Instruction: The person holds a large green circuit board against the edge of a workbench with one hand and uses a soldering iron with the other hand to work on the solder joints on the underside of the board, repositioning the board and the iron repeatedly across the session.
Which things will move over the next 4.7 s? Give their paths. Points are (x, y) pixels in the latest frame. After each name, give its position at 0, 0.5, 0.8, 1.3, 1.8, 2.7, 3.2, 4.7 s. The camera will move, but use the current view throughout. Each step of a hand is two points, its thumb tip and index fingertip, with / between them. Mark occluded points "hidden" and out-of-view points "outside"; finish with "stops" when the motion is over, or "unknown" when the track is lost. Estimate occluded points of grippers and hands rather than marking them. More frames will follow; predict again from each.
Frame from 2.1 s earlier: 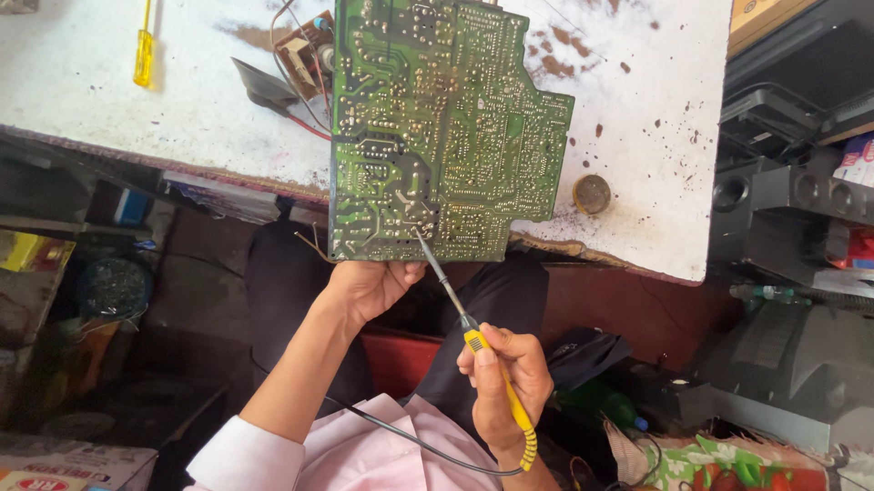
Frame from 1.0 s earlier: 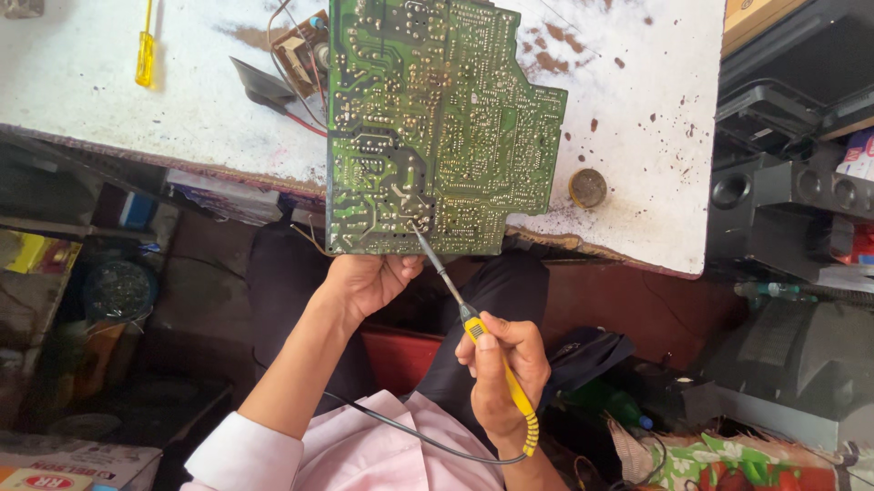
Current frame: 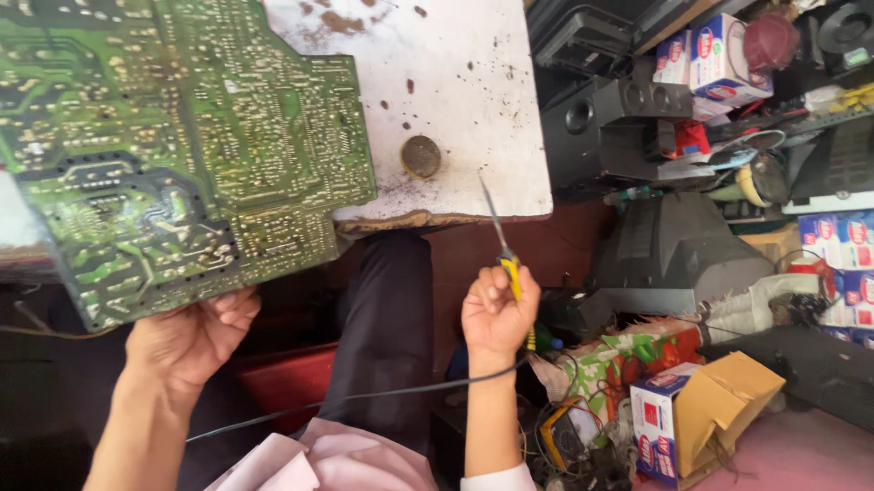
large green circuit board: (184, 147) (213, 124) (207, 126) (204, 128) (204, 128) (203, 127) (205, 126) (212, 123)
yellow-handled soldering iron: (509, 267) (374, 317) (341, 325) (342, 318) (340, 316) (324, 337) (325, 340) (319, 349)
left hand: (196, 260)/(212, 270) (202, 244)/(217, 254) (205, 247)/(214, 257) (205, 250)/(215, 261) (207, 250)/(214, 258) (205, 249)/(211, 257) (205, 250)/(212, 260) (226, 258)/(214, 263)
right hand: (530, 268)/(515, 266) (390, 317)/(387, 304) (358, 323)/(351, 311) (360, 315)/(348, 308) (363, 308)/(348, 313) (342, 340)/(333, 330) (342, 343)/(335, 331) (332, 354)/(326, 337)

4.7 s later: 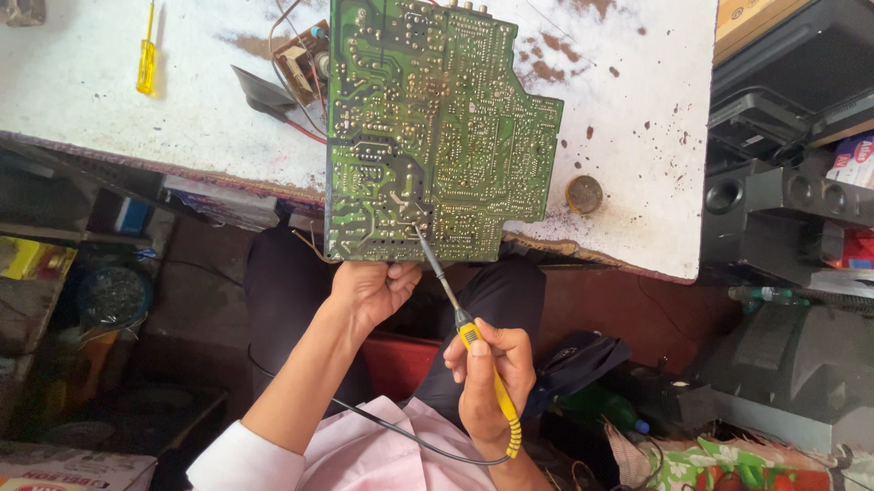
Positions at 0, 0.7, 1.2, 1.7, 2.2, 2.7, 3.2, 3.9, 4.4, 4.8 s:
right hand: (478, 343)/(477, 326) (495, 341)/(491, 325) (498, 341)/(492, 326) (500, 337)/(492, 327) (506, 329)/(489, 328) (497, 338)/(488, 331) (498, 336)/(488, 330) (496, 341)/(487, 331) stops

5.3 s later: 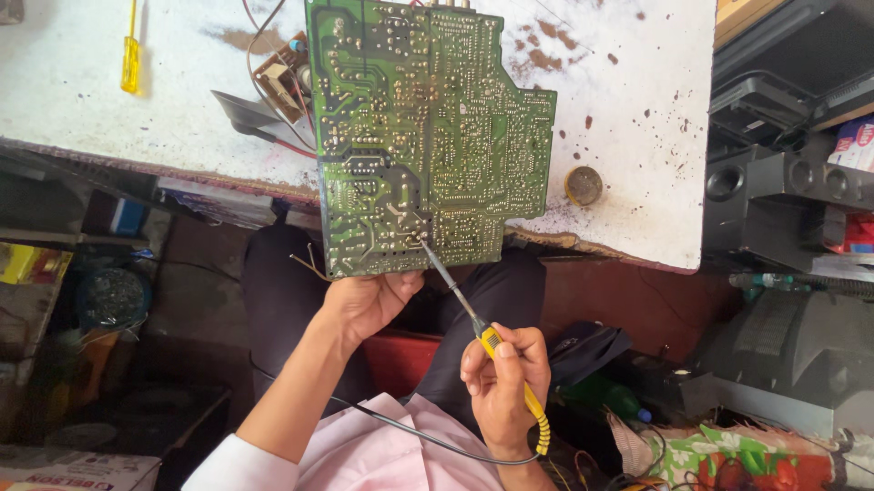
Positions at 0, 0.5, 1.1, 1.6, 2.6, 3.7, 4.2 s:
large green circuit board: (423, 136) (422, 140) (416, 139) (400, 153) (425, 142) stops
yellow-handled soldering iron: (490, 340) (484, 345) (553, 339) (632, 318) (497, 324) (483, 333) (480, 339)
right hand: (506, 344)/(498, 333) (498, 350)/(491, 335) (575, 344)/(559, 337) (650, 319)/(631, 318) (516, 323)/(502, 316) (499, 336)/(491, 327) (495, 342)/(487, 332)

